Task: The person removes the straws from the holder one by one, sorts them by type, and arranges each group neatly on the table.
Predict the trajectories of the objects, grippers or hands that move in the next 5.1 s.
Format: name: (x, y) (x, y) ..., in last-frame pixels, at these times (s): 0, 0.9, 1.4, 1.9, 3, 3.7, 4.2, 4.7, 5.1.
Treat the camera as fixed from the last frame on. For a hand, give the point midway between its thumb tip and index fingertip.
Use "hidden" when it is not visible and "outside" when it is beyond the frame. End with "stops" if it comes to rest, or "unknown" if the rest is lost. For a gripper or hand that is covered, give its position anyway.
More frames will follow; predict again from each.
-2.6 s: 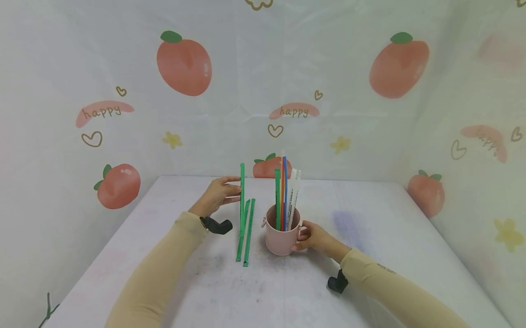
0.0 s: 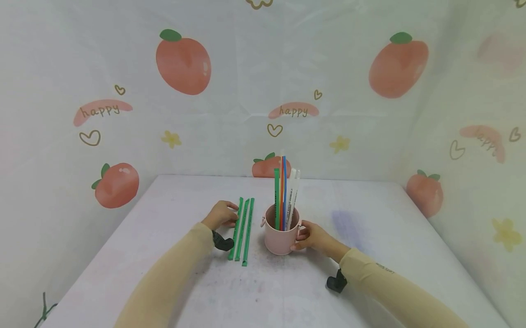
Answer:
left hand: (235, 216) (235, 217) (235, 217) (235, 217) (234, 211) (250, 186) (263, 188) (272, 195) (275, 200)

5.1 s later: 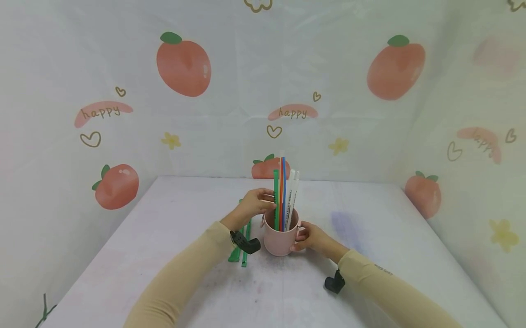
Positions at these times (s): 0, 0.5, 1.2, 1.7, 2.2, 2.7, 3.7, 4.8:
green wrapped straw: (277, 206) (277, 206) (277, 205) (276, 202) (271, 197) (268, 193) (261, 187) (248, 195)
left hand: (275, 201) (275, 201) (274, 200) (273, 196) (268, 190) (263, 185) (252, 171) (242, 177)

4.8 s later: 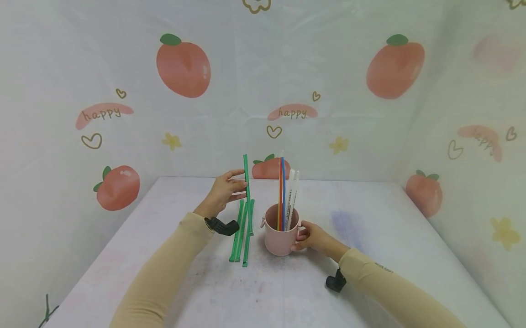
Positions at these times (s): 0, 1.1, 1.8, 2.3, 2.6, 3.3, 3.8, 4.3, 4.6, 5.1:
green wrapped straw: (248, 195) (240, 216) (233, 223) (232, 226) stops
left hand: (242, 177) (239, 198) (231, 207) (230, 212) stops

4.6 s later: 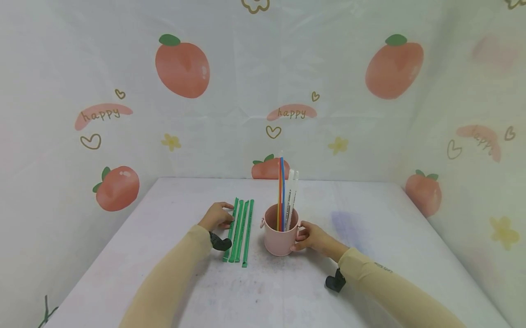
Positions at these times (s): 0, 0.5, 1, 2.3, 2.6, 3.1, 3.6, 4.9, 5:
green wrapped straw: (232, 230) (232, 230) (232, 230) (232, 230) (232, 230) (235, 213) stops
left hand: (230, 216) (230, 216) (230, 216) (230, 216) (230, 216) (229, 216) (229, 210) (267, 187) (270, 188)

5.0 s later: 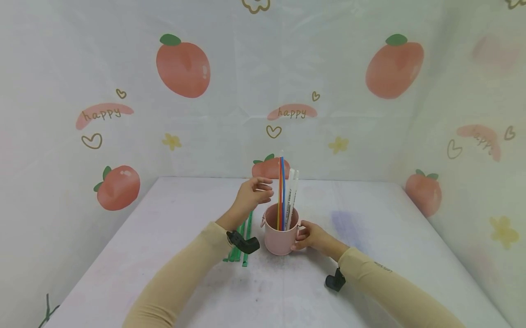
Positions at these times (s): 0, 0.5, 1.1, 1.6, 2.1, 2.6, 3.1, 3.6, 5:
white paper-wrapped straw: (288, 204) (288, 204) (288, 204) (288, 204) (292, 205) (296, 205) (296, 204) (297, 204) (278, 192)
left hand: (270, 187) (280, 193) (287, 194) (287, 196) (289, 201) (291, 206) (293, 206) (292, 207) (275, 185)

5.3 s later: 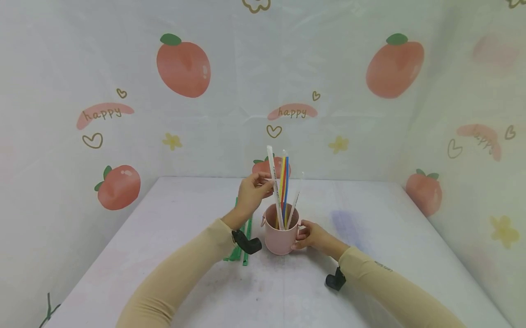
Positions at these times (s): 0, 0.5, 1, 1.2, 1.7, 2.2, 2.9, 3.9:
white paper-wrapped straw: (275, 188) (267, 176) (254, 169) (248, 171) (239, 182) (232, 199) (229, 216) (227, 225)
left hand: (271, 181) (261, 164) (247, 156) (242, 159) (233, 170) (229, 186) (226, 202) (225, 214)

